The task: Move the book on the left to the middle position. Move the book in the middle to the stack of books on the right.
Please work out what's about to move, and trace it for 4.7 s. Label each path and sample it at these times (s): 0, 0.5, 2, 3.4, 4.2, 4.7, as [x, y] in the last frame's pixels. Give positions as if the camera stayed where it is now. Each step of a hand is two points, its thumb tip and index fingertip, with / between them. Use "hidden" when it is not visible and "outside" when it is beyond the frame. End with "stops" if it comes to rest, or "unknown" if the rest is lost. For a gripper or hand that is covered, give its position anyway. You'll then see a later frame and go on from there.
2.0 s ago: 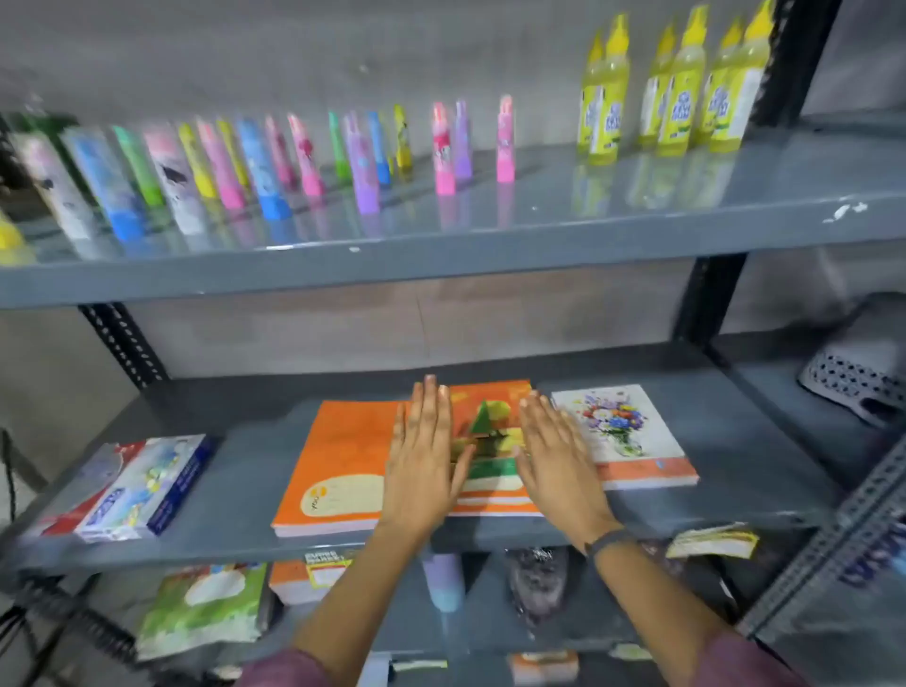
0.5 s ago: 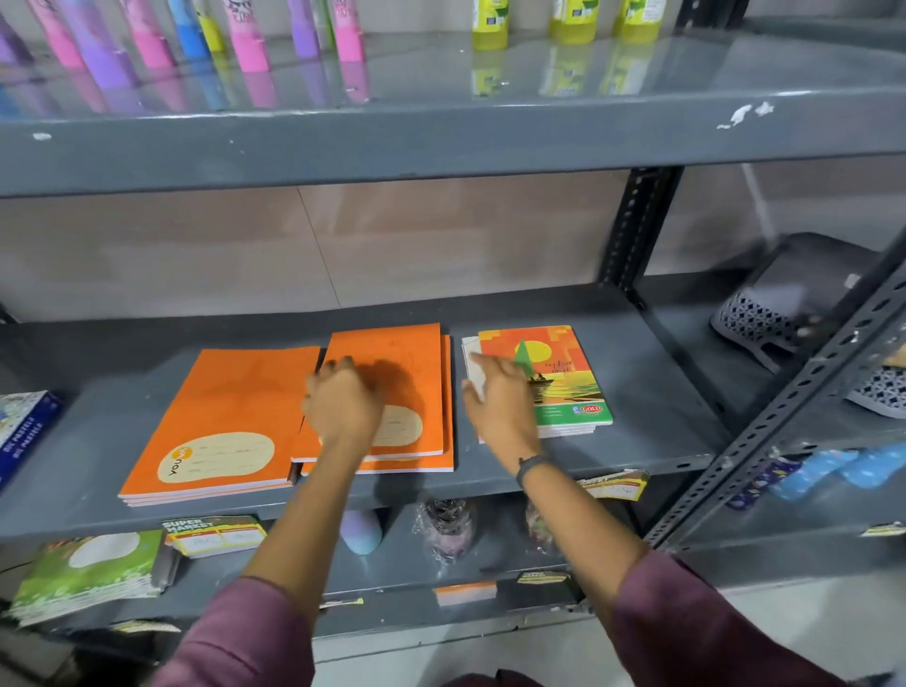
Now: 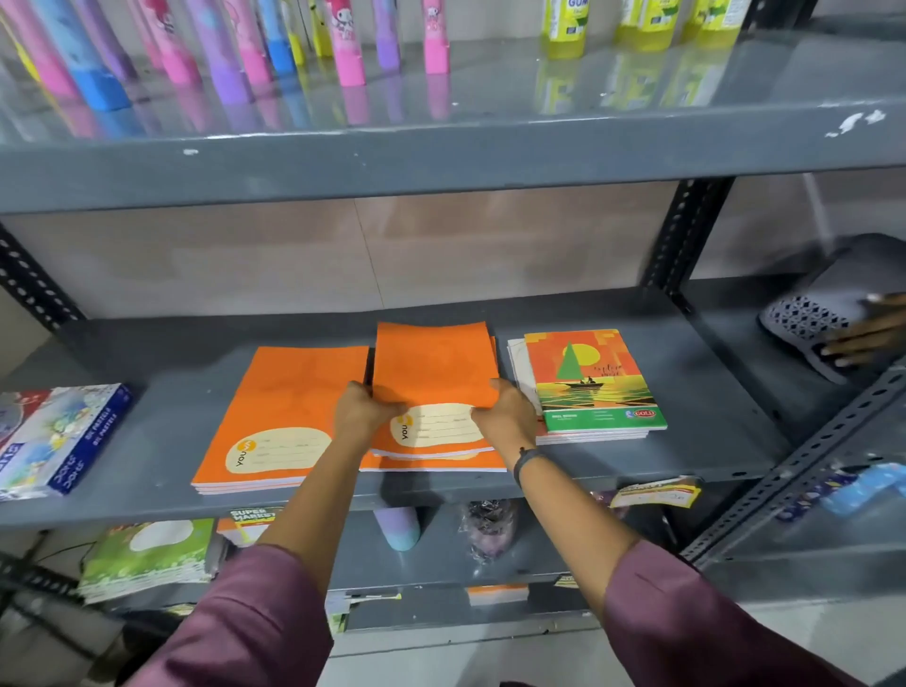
orange notebook: [433, 382] [276, 392] [255, 389] [255, 389] hidden hidden
sailboat cover notebook: hidden [433, 397] [577, 365] [584, 376] stops
orange notebook: hidden [448, 411] [448, 411] [313, 384] [279, 413] [279, 413]
sailboat cover notebook: hidden hidden hidden [441, 411] [421, 400] [455, 375]
left hand: [409, 401]/[378, 397] [256, 406]/[229, 404] [548, 360]/[545, 353] [240, 393]/[247, 375] [398, 423]/[393, 404] [427, 379]/[431, 360]
right hand: [480, 408]/[485, 386] [347, 418]/[342, 380] [614, 371]/[621, 356] [383, 401]/[384, 359] [441, 416]/[461, 392] [493, 359]/[508, 341]

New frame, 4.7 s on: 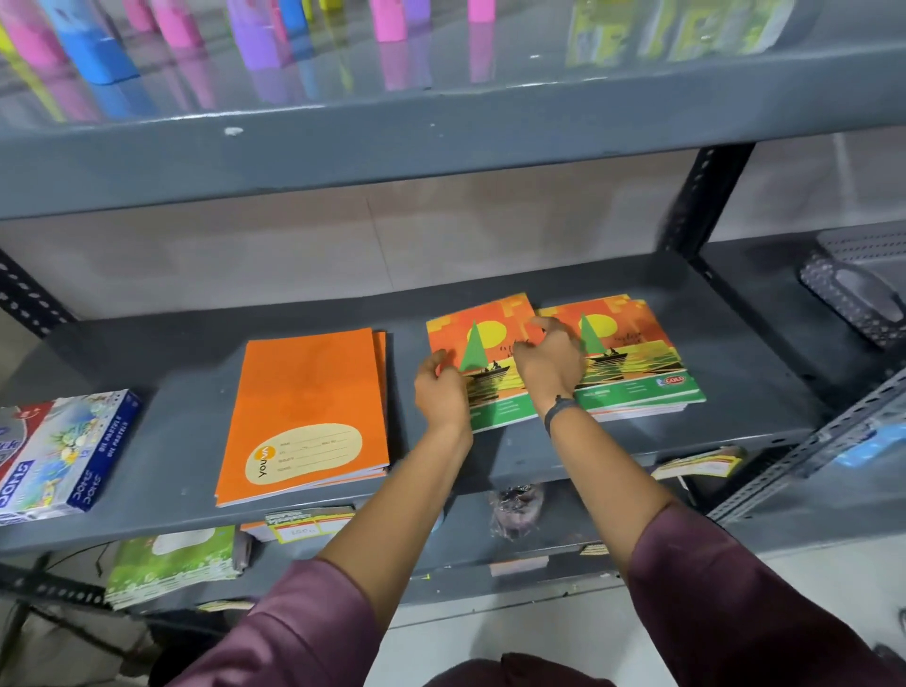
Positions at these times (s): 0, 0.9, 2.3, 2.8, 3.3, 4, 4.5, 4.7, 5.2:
stack of orange notebooks: [307, 415] [307, 415] [307, 415] [307, 415] [309, 407] [325, 404] stops
stack of small picture notebooks: [626, 361] [625, 360] [610, 356] stops
left hand: [461, 366]/[464, 346] [558, 325]/[578, 343] [600, 425]/[569, 381] [499, 371]/[480, 353] [221, 416]/[236, 431] [254, 385]/[261, 383] [268, 511]/[272, 431] [272, 491]/[260, 422] [271, 492]/[246, 438]
right hand: [527, 340]/[540, 320] [669, 296]/[641, 335] [664, 417]/[670, 374] [568, 352]/[588, 325] [403, 387]/[401, 392] [367, 350]/[373, 364] [338, 494]/[366, 425] [342, 479]/[378, 422] [358, 485]/[387, 440]

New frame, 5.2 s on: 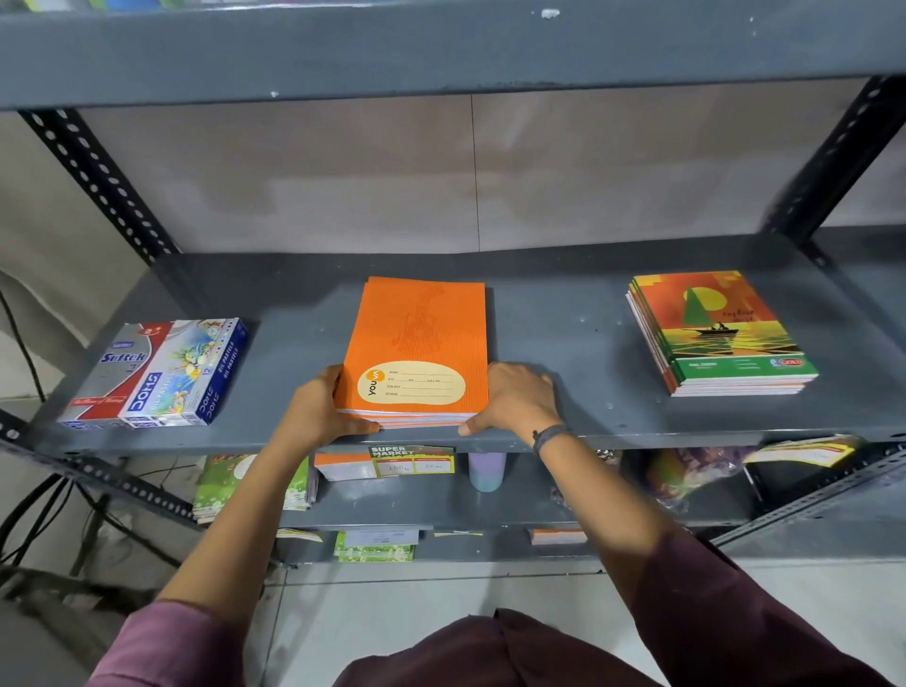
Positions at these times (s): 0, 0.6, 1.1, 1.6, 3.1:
stack of orange notebooks: [418, 350] [414, 350] [446, 348] [502, 341] [514, 339]
stack of small picture notebooks: [718, 331] [718, 331] [718, 331] [718, 331] [642, 326]
left hand: [378, 426]/[352, 374] [373, 387]/[359, 372] [399, 382]/[396, 370] [470, 350]/[450, 331] [634, 350]/[610, 341]
right hand: [459, 430]/[484, 391] [445, 417]/[457, 382] [491, 387]/[494, 363] [597, 343]/[610, 319] [710, 315]/[691, 330]

